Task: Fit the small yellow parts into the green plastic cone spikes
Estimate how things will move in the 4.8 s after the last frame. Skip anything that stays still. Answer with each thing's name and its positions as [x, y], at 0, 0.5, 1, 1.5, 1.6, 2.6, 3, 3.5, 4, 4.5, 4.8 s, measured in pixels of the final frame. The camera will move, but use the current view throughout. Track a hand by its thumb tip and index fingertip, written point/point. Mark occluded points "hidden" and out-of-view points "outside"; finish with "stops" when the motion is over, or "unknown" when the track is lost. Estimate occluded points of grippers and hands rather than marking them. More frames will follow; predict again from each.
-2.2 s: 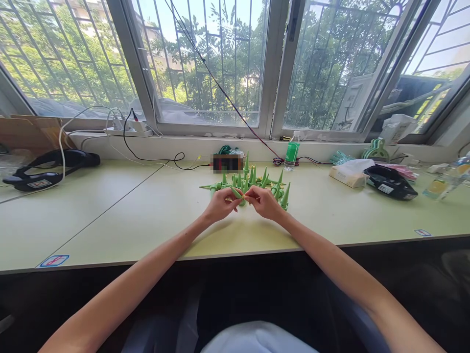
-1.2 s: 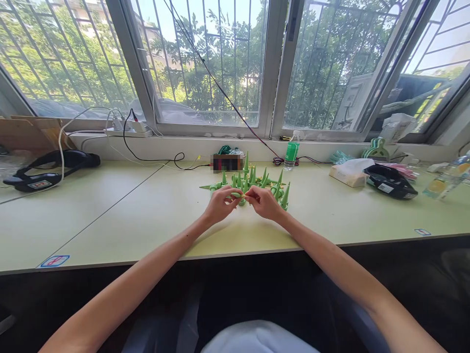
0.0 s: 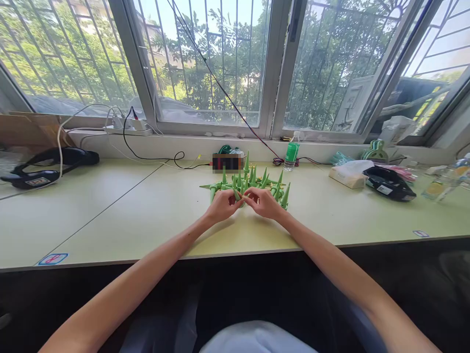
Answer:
left hand: [243, 200]/[241, 203] [244, 206]/[236, 209] [246, 205]/[238, 202] [246, 206]/[235, 205] stops
right hand: [245, 198]/[245, 199] [256, 195]/[250, 189] [259, 200]/[251, 193] [265, 198]/[257, 194] [265, 198]/[257, 194] [264, 199]/[257, 194] [262, 200]/[257, 198] [254, 200]/[251, 200] [250, 195]/[246, 199] stops

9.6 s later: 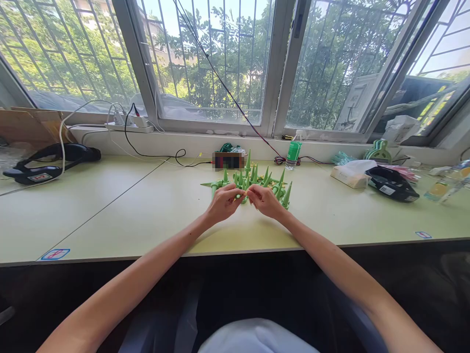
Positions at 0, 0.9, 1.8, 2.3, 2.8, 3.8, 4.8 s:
left hand: [245, 196]/[246, 197] [246, 197]/[247, 197] [245, 202]/[245, 202] [244, 201]/[244, 202] [244, 203]/[243, 206] stops
right hand: [247, 192]/[248, 199] [247, 190]/[252, 202] stops

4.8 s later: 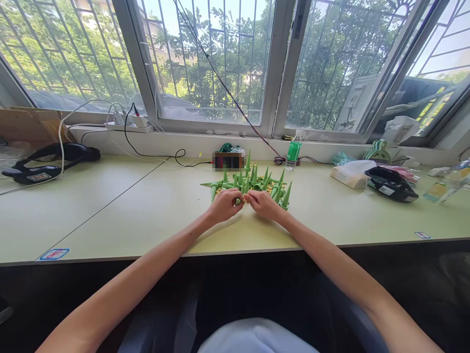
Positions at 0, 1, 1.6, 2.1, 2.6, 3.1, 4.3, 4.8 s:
left hand: [241, 202]/[241, 205] [243, 201]/[243, 203] [244, 203]/[242, 206] [243, 203]/[242, 206] [244, 203]/[242, 206] [244, 202]/[242, 206] [246, 200]/[247, 198] [246, 200]/[246, 202]

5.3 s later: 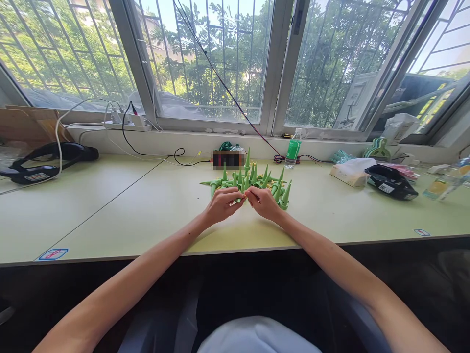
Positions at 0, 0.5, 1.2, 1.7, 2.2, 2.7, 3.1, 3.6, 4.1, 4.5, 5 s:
green plastic cone spike: [238, 199] [238, 199] [238, 199] [238, 199] [240, 198] [242, 195] [242, 199] [243, 199] [243, 199] [229, 180] [202, 176]
left hand: [245, 200]/[244, 203] [245, 198]/[244, 202] [245, 199]/[245, 202] [245, 199]/[245, 203] [246, 200]/[244, 202] [248, 203]/[238, 207] [247, 207]/[242, 208] [247, 205]/[244, 207] [246, 205]/[241, 208] [232, 189]/[224, 194] [207, 184]/[204, 185]
right hand: [245, 192]/[250, 202] [246, 191]/[252, 201] [246, 190]/[252, 202] [246, 190]/[251, 202] [245, 190]/[251, 204] [245, 191]/[248, 198] [240, 197]/[246, 199] [244, 196]/[251, 199] [246, 191]/[253, 201] [251, 186]/[248, 197] [242, 196]/[244, 209]

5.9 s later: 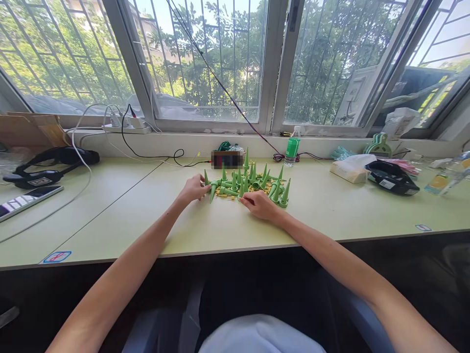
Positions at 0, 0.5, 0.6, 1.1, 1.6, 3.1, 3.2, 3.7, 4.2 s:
green plastic cone spike: [206, 179] [207, 178] [206, 178] [205, 177] [205, 176] [223, 160] [222, 160] [224, 167] [224, 167]
left hand: [213, 188]/[207, 184] [213, 186]/[204, 182] [212, 180]/[203, 180] [211, 175]/[207, 174] [209, 179]/[208, 182] [228, 165]/[224, 167] [227, 165]/[223, 166] [229, 186]/[229, 188] [230, 194]/[230, 193]
right hand: [241, 200]/[250, 207] [241, 200]/[251, 207] [241, 201]/[251, 207] [241, 201]/[251, 208] [241, 202]/[251, 208] [240, 203]/[249, 210] [240, 203]/[249, 210] [244, 196]/[249, 203] [249, 194]/[248, 194]

